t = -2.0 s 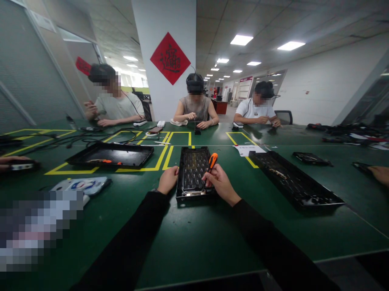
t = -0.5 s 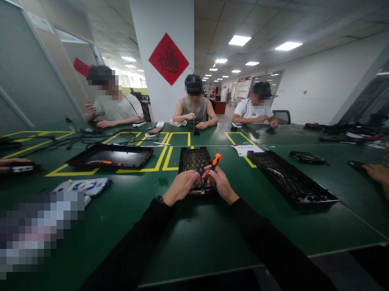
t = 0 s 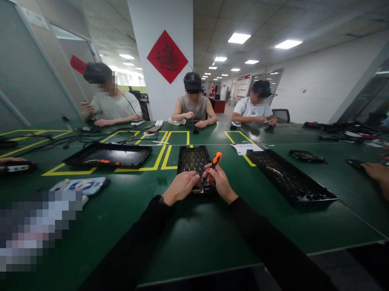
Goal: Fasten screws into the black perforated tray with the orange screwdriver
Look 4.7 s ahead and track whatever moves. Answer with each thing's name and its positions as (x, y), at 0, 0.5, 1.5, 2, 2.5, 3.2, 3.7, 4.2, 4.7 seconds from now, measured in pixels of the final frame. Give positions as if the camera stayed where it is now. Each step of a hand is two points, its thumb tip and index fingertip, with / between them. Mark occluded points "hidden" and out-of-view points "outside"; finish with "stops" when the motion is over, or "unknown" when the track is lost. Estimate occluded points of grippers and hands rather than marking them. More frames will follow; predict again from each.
left hand: (199, 175)/(201, 187) (198, 174)/(201, 184) (197, 173)/(201, 184) (197, 173)/(201, 184) (197, 173)/(200, 184) (197, 174)/(199, 184) (199, 175)/(199, 185) (203, 180)/(201, 183) (203, 186)/(202, 186)
right hand: (211, 168)/(207, 167) (205, 172)/(203, 166) (205, 173)/(202, 165) (206, 172)/(203, 165) (207, 172)/(203, 166) (205, 174)/(203, 164) (207, 172)/(203, 165) (205, 173)/(203, 168) (211, 170)/(208, 161)

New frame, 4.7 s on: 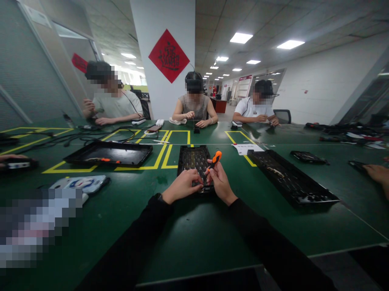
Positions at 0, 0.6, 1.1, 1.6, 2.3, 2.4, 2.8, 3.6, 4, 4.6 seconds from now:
right hand: (211, 169)/(209, 161) (214, 169)/(212, 161) (214, 168)/(212, 161) (214, 168)/(213, 161) (214, 168)/(213, 161) (214, 168)/(213, 161) (213, 168)/(212, 165) (208, 172)/(205, 167) (202, 176)/(203, 170) (208, 171)/(208, 167)

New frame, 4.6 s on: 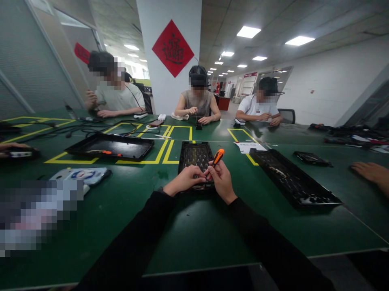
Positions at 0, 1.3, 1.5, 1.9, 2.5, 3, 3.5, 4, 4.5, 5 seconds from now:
orange-handled screwdriver: (214, 163) (221, 161) (221, 162) (222, 161) (222, 161) (217, 162) (215, 163) stops
left hand: (206, 180)/(206, 180) (202, 179)/(207, 174) (201, 179)/(207, 174) (201, 178)/(207, 172) (201, 177)/(206, 173) (195, 175)/(206, 173) (178, 159)/(181, 158) (178, 159)/(181, 160) stops
right hand: (210, 168)/(210, 164) (219, 163)/(218, 161) (218, 164)/(218, 161) (218, 163)/(218, 161) (219, 164)/(218, 161) (213, 165)/(213, 163) (211, 165)/(211, 164) (211, 167)/(208, 162) (212, 167)/(210, 159) (211, 167)/(212, 159)

